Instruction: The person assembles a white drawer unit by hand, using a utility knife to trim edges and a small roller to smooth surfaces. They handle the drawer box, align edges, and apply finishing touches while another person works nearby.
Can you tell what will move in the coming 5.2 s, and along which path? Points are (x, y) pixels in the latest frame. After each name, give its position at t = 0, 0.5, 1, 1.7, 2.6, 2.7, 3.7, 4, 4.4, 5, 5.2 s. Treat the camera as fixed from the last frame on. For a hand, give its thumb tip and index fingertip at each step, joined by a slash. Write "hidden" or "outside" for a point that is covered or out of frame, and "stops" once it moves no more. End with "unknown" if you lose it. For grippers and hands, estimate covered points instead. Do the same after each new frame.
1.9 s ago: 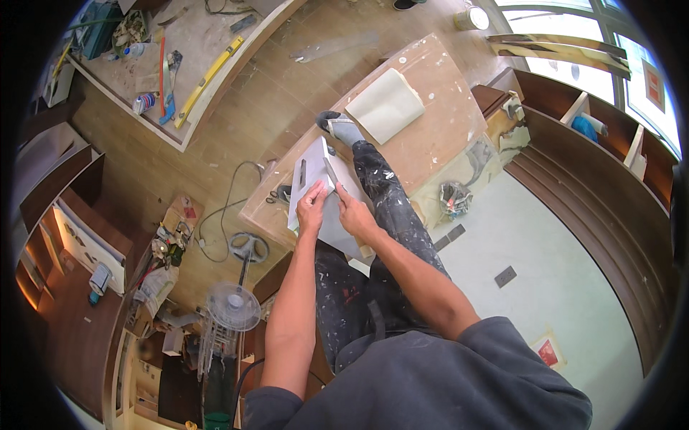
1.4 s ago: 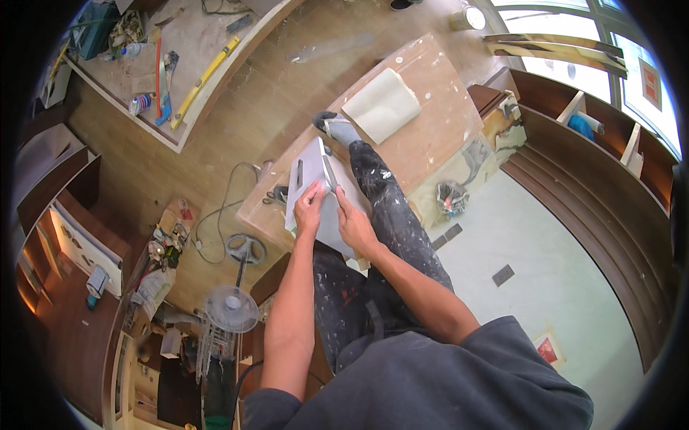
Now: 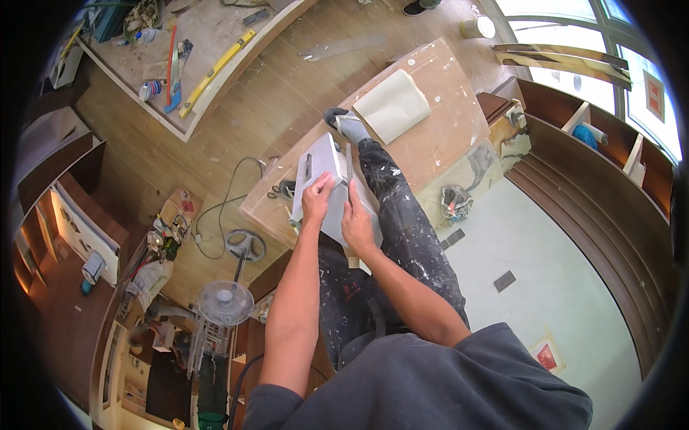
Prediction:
metal hand file with wooden handle: (351, 199) (348, 199) (360, 194) (429, 185) (406, 193) (405, 193) (360, 187) (383, 172) (410, 161) (403, 168) (400, 168)
left hand: (332, 180)/(329, 175) (330, 175)/(328, 170) (338, 177)/(330, 170) (341, 183)/(339, 172) (339, 189)/(334, 174) (338, 186)/(331, 172) (334, 193)/(318, 182) (344, 186)/(333, 173) (339, 181)/(335, 175) (342, 179)/(338, 175) (333, 173)/(331, 175)
right hand: (345, 203)/(355, 179) (341, 197)/(344, 175) (356, 192)/(359, 173) (425, 178)/(433, 160) (402, 188)/(406, 168) (398, 190)/(400, 170) (372, 192)/(362, 184) (379, 170)/(380, 162) (408, 165)/(408, 155) (400, 172)/(399, 163) (398, 175)/(398, 162)

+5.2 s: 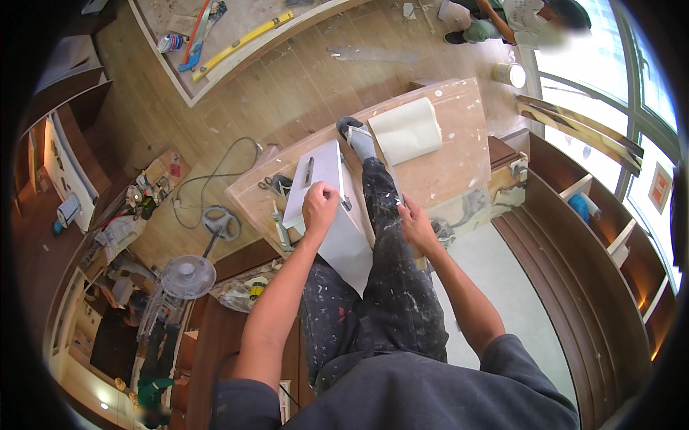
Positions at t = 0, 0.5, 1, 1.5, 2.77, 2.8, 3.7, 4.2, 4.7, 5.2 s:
metal hand file with wooden handle: (402, 201) (362, 227) (363, 204) (361, 226) (363, 220) (366, 218) (340, 219) (311, 231) (318, 227) (381, 184)
left hand: (336, 188)/(333, 189) (329, 209)/(317, 193) (332, 207)/(321, 191) (332, 207)/(320, 190) (341, 235)/(317, 210) (341, 235)/(316, 210) (305, 246)/(291, 231) (310, 231)/(302, 210) (312, 236)/(303, 212) (310, 229)/(302, 210)
right hand: (398, 208)/(401, 194) (365, 236)/(363, 211) (367, 217)/(363, 196) (359, 227)/(360, 207) (373, 235)/(368, 211) (373, 233)/(368, 210) (351, 239)/(344, 212) (326, 247)/(316, 223) (331, 243)/(323, 219) (389, 199)/(383, 175)

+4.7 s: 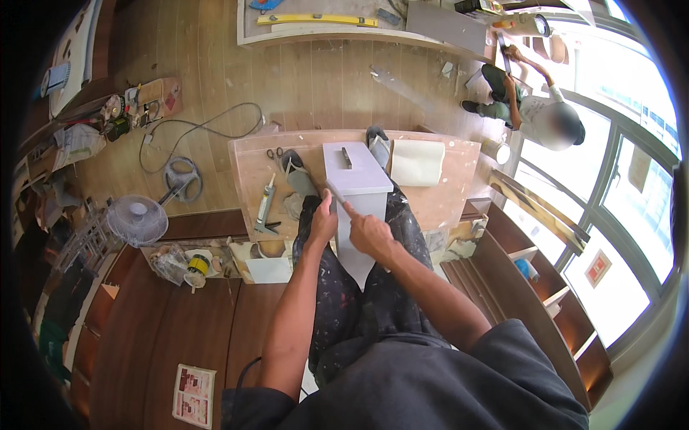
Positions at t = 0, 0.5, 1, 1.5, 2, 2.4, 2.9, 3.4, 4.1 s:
metal hand file with wooden handle: (348, 206) (406, 191) (422, 240) (427, 236) (428, 235) (426, 230) (424, 220) (428, 225) (461, 220)
white drawer box with metal handle: (358, 202) (357, 205) (352, 206) (350, 199) (351, 200) (344, 202) (350, 208) stops
left hand: (332, 214)/(326, 190) (331, 208)/(325, 188) (326, 196)/(318, 189) (369, 212)/(360, 183) (345, 211)/(342, 183) (317, 195)/(312, 188) (320, 190)/(320, 188) (351, 193)/(316, 182) (360, 197)/(320, 199)
right hand: (357, 225)/(354, 201) (410, 205)/(409, 185) (420, 244)/(423, 227) (425, 240)/(430, 226) (426, 236)/(432, 222) (422, 233)/(430, 217) (418, 222)/(423, 211) (423, 225)/(425, 217) (458, 217)/(458, 210)

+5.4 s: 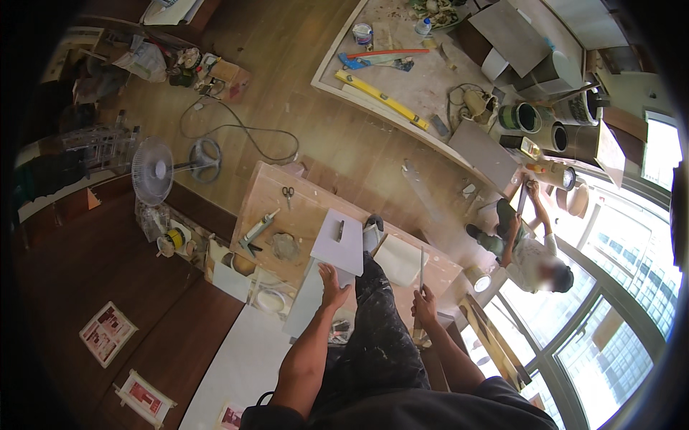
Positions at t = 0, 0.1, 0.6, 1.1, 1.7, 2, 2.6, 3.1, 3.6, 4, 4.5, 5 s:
metal hand file with wooden handle: (420, 290) (418, 289) (438, 308) (466, 339) (468, 323) (476, 317) (443, 252) (473, 221) (483, 204) (482, 201) (476, 200) (476, 195)
left hand: (350, 284)/(326, 261) (347, 284)/(324, 263) (332, 258)/(321, 256) (354, 297)/(352, 292) (374, 342)/(358, 340) (357, 303)/(338, 297) (304, 270)/(288, 264) (316, 258)/(298, 251) (326, 260)/(301, 249) (352, 252)/(324, 236) (352, 259)/(321, 257) (378, 264)/(351, 265)
right hand: (414, 292)/(416, 285) (412, 292)/(416, 284) (432, 311)/(437, 300) (459, 342)/(463, 333) (463, 331)/(465, 324) (472, 323)/(472, 317) (440, 249)/(439, 242) (469, 221)/(469, 210) (484, 197)/(481, 195) (481, 197)/(481, 194) (477, 194)/(475, 195) (475, 188)/(473, 190)

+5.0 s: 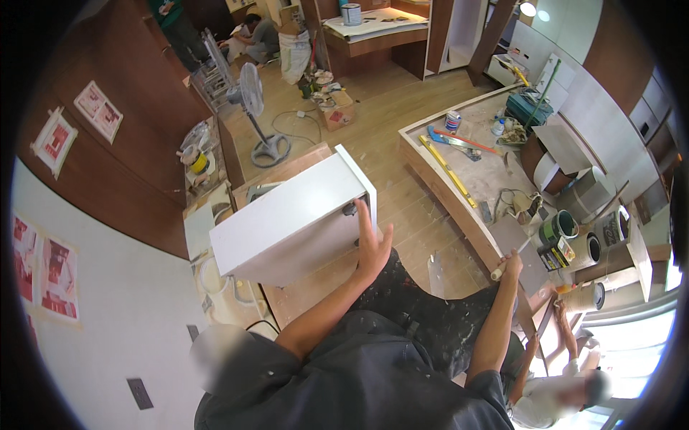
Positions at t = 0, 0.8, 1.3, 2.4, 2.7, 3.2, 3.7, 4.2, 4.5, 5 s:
left hand: (392, 226)/(363, 203) (394, 232)/(369, 212) (400, 235)/(373, 217) (386, 205)/(374, 180) (341, 180)/(321, 164) (260, 210)/(235, 199) (372, 202)/(366, 163) (343, 150)/(334, 152) (337, 149)/(334, 152) (331, 148)/(330, 157)

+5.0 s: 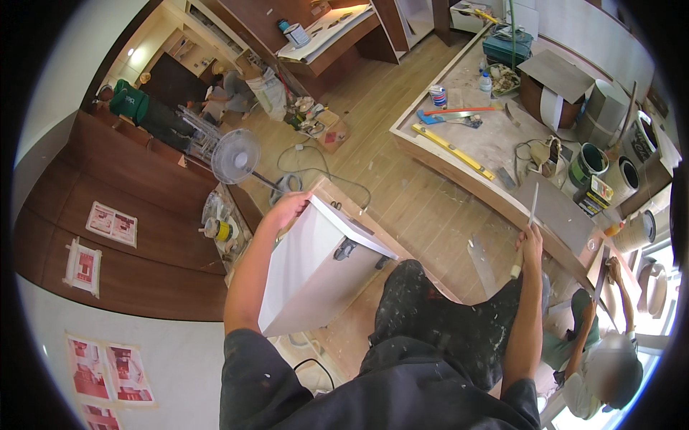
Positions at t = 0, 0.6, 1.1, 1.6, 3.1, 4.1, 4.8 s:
metal hand file with wooden handle: (527, 230) (366, 229) (335, 218) (333, 211) (505, 297) (508, 298) (498, 289)
left hand: (309, 193)/(314, 199) (310, 213)/(312, 211) (309, 219)/(308, 216) (310, 217)/(309, 212) (314, 192)/(312, 193) (349, 248)/(355, 228) (445, 328)/(450, 296)
right hand: (527, 224)/(523, 220) (372, 235)/(366, 225) (355, 229)/(341, 212) (352, 224)/(341, 207) (505, 300)/(513, 281) (504, 301)/(510, 284) (504, 283)/(500, 276)

